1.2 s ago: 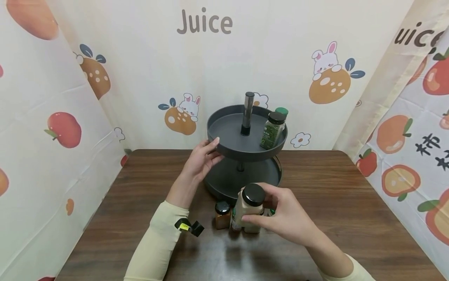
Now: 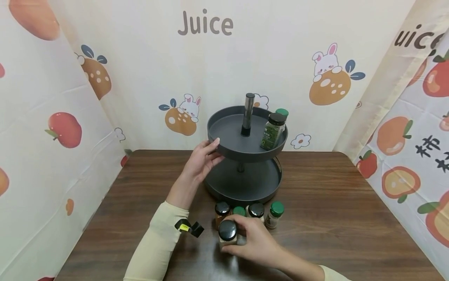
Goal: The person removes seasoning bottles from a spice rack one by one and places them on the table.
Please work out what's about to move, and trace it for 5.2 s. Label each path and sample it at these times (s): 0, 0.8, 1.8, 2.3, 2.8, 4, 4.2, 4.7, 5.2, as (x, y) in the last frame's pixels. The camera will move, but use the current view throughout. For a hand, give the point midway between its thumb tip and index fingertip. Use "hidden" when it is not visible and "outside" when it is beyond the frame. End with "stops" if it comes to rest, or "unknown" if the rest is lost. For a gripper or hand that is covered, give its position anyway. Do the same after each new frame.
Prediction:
green-capped seasoning bottle with white label: (281, 116) (281, 116) (281, 116) (281, 123) (274, 133) (265, 136) (261, 137) stops
black-lidded jar of green herbs: (273, 131) (273, 131) (273, 131) (269, 133) (260, 135) (250, 135) (245, 135) stops
left hand: (218, 139) (218, 139) (237, 146) (228, 144) (217, 138) (222, 143) (219, 141) (225, 145) (225, 145)

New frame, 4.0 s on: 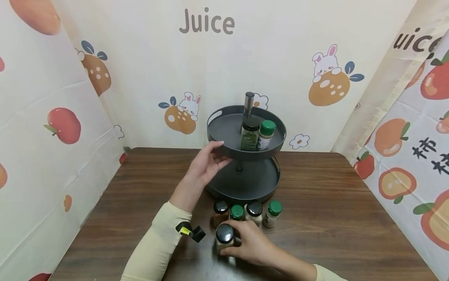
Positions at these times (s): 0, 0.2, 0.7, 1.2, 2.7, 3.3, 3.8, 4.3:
right hand: (219, 245) (219, 245) (218, 245) (217, 244) (268, 167) (288, 136) (275, 133) (263, 132)

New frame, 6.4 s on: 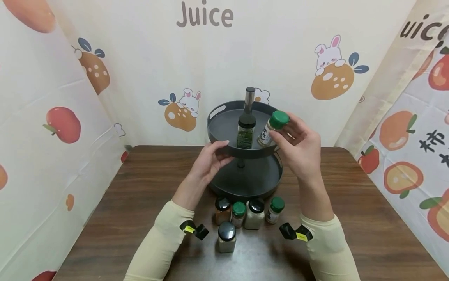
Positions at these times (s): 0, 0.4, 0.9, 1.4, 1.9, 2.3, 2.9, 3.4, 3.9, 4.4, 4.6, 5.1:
green-capped seasoning bottle with white label: (273, 129) (272, 132) (275, 145) (266, 173) (264, 189) (261, 204) (256, 223) (251, 235) (246, 240) stops
right hand: (276, 122) (275, 126) (280, 141) (272, 171) (268, 186) (263, 201) (256, 220) (250, 234) (245, 241) (245, 239) (245, 239) (248, 232)

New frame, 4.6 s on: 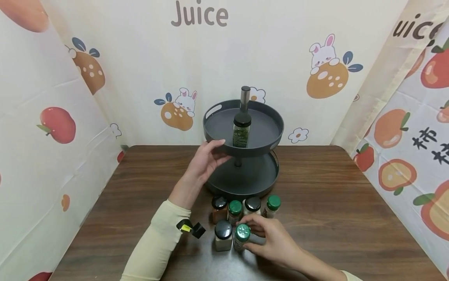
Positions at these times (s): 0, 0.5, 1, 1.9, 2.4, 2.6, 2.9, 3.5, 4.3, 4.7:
right hand: (241, 238) (244, 230) (255, 204) (270, 172) (270, 150) (264, 140) (256, 134) (239, 134) stops

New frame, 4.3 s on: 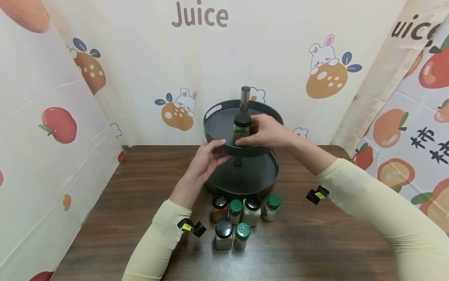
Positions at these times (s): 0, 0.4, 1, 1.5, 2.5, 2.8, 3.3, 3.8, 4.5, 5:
black-lidded jar of green herbs: (241, 130) (241, 130) (245, 121) (258, 121) (283, 180) (284, 186) (279, 203) (270, 226) (260, 235) (258, 236)
right hand: (239, 136) (238, 136) (239, 126) (251, 126) (276, 182) (277, 189) (273, 209) (264, 231) (255, 241) (254, 242)

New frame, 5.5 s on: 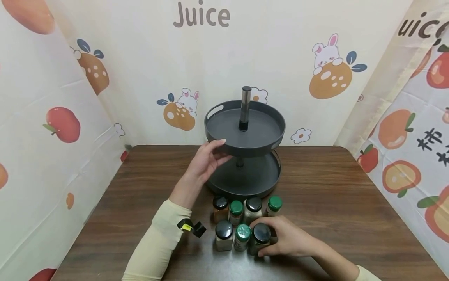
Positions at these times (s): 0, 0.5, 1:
left hand: (224, 138) (223, 139) (203, 157)

